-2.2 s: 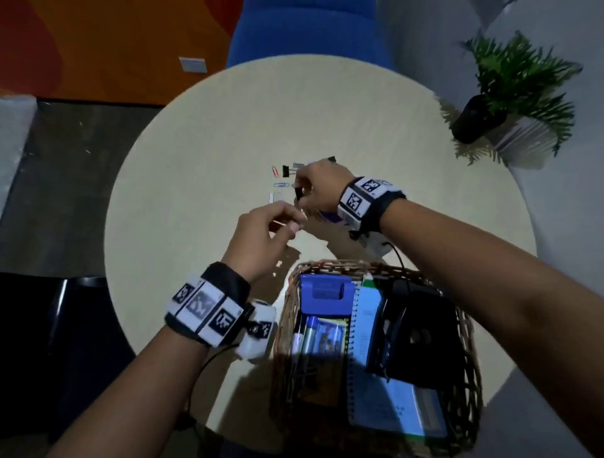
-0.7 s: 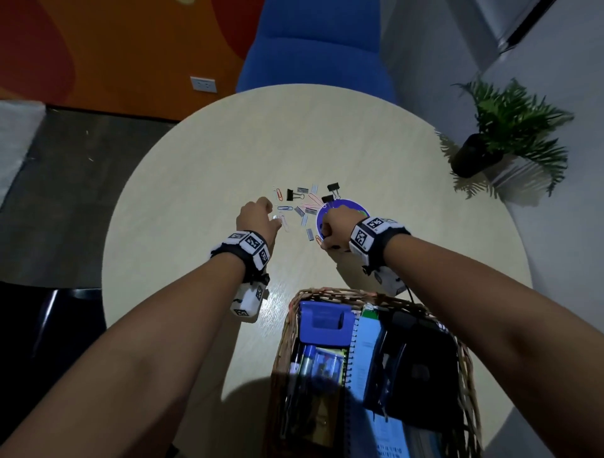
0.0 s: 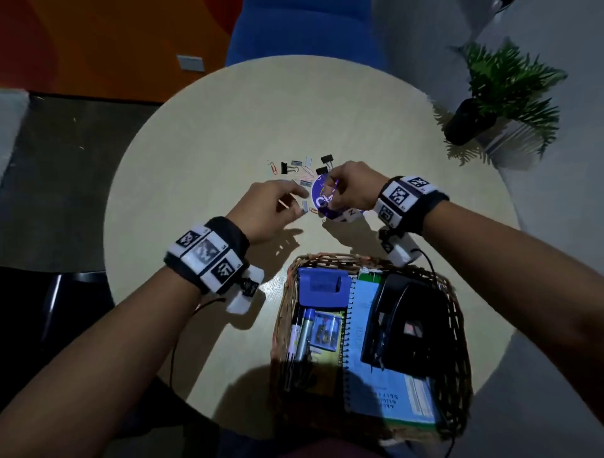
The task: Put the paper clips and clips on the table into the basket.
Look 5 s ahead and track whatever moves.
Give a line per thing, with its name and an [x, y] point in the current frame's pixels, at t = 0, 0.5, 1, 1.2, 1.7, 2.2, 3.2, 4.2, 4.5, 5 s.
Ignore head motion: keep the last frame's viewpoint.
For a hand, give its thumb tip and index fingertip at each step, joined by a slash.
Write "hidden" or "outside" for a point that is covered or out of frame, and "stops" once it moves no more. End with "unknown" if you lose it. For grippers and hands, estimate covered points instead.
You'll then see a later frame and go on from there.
black binder clip: [324, 199] [310, 370] [310, 370] [310, 370] [310, 370] [310, 370] [310, 370] hidden hidden hidden
blue paper clip: [279, 181] [279, 181] [279, 181] [279, 181] [279, 181] [279, 181] [279, 181] [282, 198] [314, 235] [316, 319]
left hand: [299, 209]/[305, 202] [314, 340]/[328, 340] [261, 214]/[266, 210] [274, 198]/[275, 196] [270, 202]/[273, 203] [268, 216]/[269, 212] [257, 221]/[258, 214] [273, 200]/[277, 199] [310, 239]/[313, 235] [306, 317]/[320, 315]
right hand: [334, 204]/[331, 198] [337, 287]/[337, 289] [334, 241]/[328, 239] [344, 199]/[342, 195] [345, 212]/[345, 207] [354, 224]/[356, 224] [333, 279]/[317, 273] [335, 193]/[340, 198] [353, 204]/[339, 192] [342, 325]/[324, 320]

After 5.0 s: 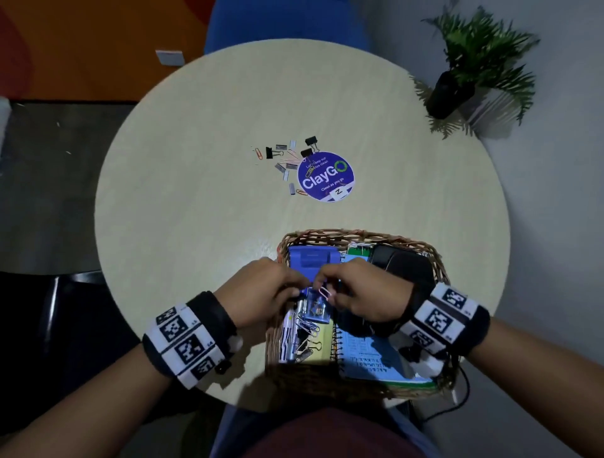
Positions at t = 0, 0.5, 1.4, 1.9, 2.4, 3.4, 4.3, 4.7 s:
black binder clip: [270, 153] [270, 153] [270, 153] [270, 153] [270, 153] [271, 150] [305, 221] hidden
black binder clip: [307, 152] [307, 152] [307, 152] [307, 152] [307, 152] [306, 151] [325, 151] [331, 212]
left hand: [297, 291]/[311, 288] [257, 203]/[257, 200] [243, 168]/[240, 168] [286, 225]/[286, 221] [281, 273]/[295, 278] [262, 150]/[266, 143] [302, 219]/[309, 220] [306, 304]/[325, 306]
right hand: [333, 295]/[315, 292] [324, 237]/[311, 224] [316, 176]/[320, 179] [340, 171]/[329, 170] [339, 281]/[332, 284] [309, 154]/[304, 150] [327, 159]/[320, 156] [334, 211]/[323, 210]

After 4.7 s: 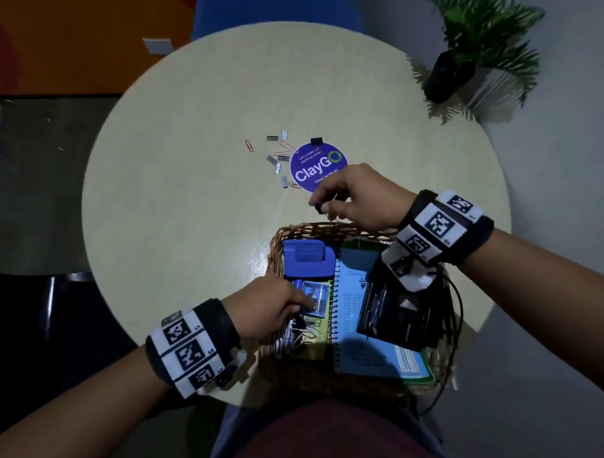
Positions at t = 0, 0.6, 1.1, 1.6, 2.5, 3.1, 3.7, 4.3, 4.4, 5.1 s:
black binder clip: [316, 141] [316, 141] [314, 142] [312, 148] [331, 266] hidden hidden hidden hidden hidden
red paper clip: [249, 145] [249, 145] [249, 145] [249, 145] [249, 145] [249, 145] [244, 161] [239, 177] [243, 171] [291, 310]
pink paper clip: [286, 146] [286, 146] [286, 146] [286, 146] [286, 146] [286, 146] [284, 146] [300, 145] [299, 167] hidden
left hand: [298, 302]/[318, 303] [234, 209]/[235, 198] [269, 162]/[273, 163] [266, 161]/[268, 164] [288, 264]/[305, 264] [238, 177]/[241, 168] [241, 164]/[245, 168] [232, 174]/[233, 172] [233, 169]/[238, 170] [288, 307]/[294, 304]
right hand: [325, 205]/[314, 205] [315, 255]/[302, 248] [322, 147]/[308, 138] [318, 152]/[312, 145] [341, 253]/[325, 260] [312, 167]/[303, 166] [288, 149]/[295, 147] [310, 142]/[301, 144] [308, 164]/[298, 165] [333, 256]/[314, 256]

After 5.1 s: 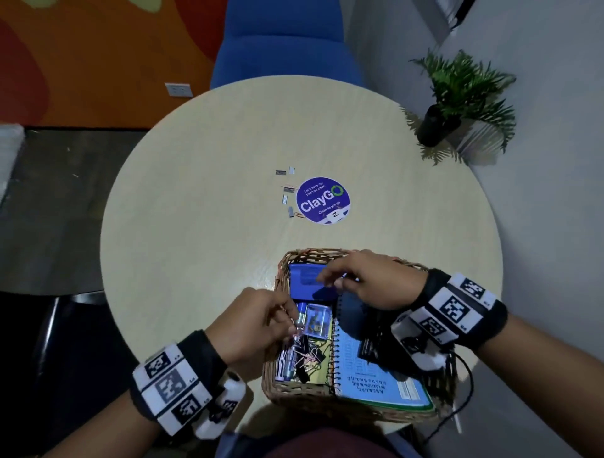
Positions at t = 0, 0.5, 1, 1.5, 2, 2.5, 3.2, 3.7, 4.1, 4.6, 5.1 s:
orange paper clip: [300, 215] [300, 215] [300, 215] [300, 215] [300, 215] [300, 215] [299, 214] [307, 208] [314, 202] hidden hidden
strip of staples: [280, 173] [280, 173] [281, 170] [255, 190] [301, 293] hidden hidden hidden hidden hidden hidden
strip of staples: [292, 170] [292, 170] [286, 171] [303, 192] [326, 223] [317, 330] hidden hidden hidden hidden hidden
left hand: [294, 328]/[299, 325] [254, 190]/[255, 182] [276, 171]/[277, 177] [248, 190]/[251, 190] [297, 291]/[300, 289] [245, 279]/[260, 263] [288, 197]/[278, 197] [278, 195]/[279, 193] [309, 262]/[307, 263] [270, 262]/[277, 260] [276, 196]/[277, 189]
right hand: [337, 280]/[319, 279] [316, 192]/[307, 186] [297, 179]/[292, 177] [324, 183]/[323, 182] [334, 233]/[326, 230] [322, 334]/[307, 329] [306, 215]/[313, 208] [304, 211]/[311, 210] [320, 202]/[312, 199] [332, 283]/[328, 291] [325, 201]/[315, 195]

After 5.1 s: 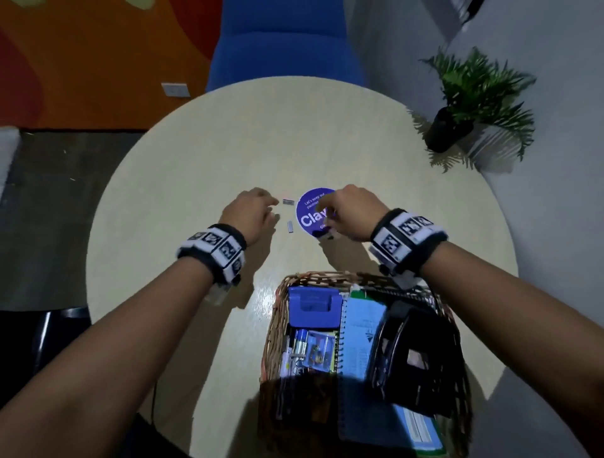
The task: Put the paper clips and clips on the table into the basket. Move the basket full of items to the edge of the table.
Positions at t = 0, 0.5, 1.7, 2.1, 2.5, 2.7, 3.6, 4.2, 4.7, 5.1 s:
wicker basket of stationery: [365, 364] [365, 364] [365, 364] [365, 364] [365, 364] [365, 364] [365, 364] [352, 352] [364, 338] [374, 326]
pink paper clip: [289, 199] [292, 197] [338, 289] [329, 367] hidden hidden hidden hidden hidden hidden
strip of staples: [289, 202] [288, 201] [318, 374] hidden hidden hidden hidden hidden hidden hidden
strip of staples: [290, 227] [290, 227] [290, 227] [290, 227] [299, 228] [302, 248] [328, 405] hidden hidden hidden
left hand: [274, 212]/[275, 204] [290, 202]/[279, 189] [317, 367]/[325, 366] [273, 242]/[281, 233] [301, 234]/[300, 232] [280, 237]/[280, 238] [327, 418]/[323, 430] outside [317, 351]/[328, 354] [346, 387]/[334, 366]
right hand: [326, 219]/[316, 212] [299, 196]/[296, 191] [357, 274]/[341, 279] [342, 346]/[318, 342] [433, 364]/[410, 337] [447, 375]/[430, 346] [464, 387]/[450, 358] [446, 324]/[434, 289] [466, 371]/[476, 356] [460, 378]/[448, 349]

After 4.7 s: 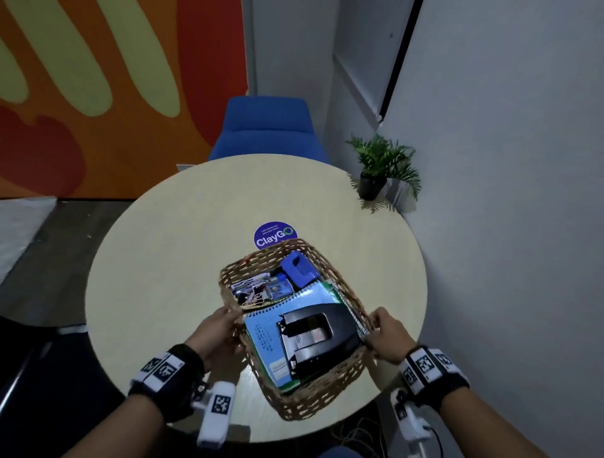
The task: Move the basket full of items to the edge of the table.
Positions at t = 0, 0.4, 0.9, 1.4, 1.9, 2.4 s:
wicker basket of stationery: [294, 324] [306, 318] [312, 300] [370, 233] [384, 233] [385, 228]
left hand: [243, 308]/[253, 313] [266, 343]/[263, 336] [269, 349]/[274, 321] [328, 262]/[331, 243] [349, 254]/[349, 239] [365, 245]/[350, 224]
right hand: [365, 340]/[372, 327] [360, 345]/[355, 327] [374, 331]/[358, 310] [423, 276]/[413, 254] [426, 256]/[419, 250] [412, 256]/[433, 232]

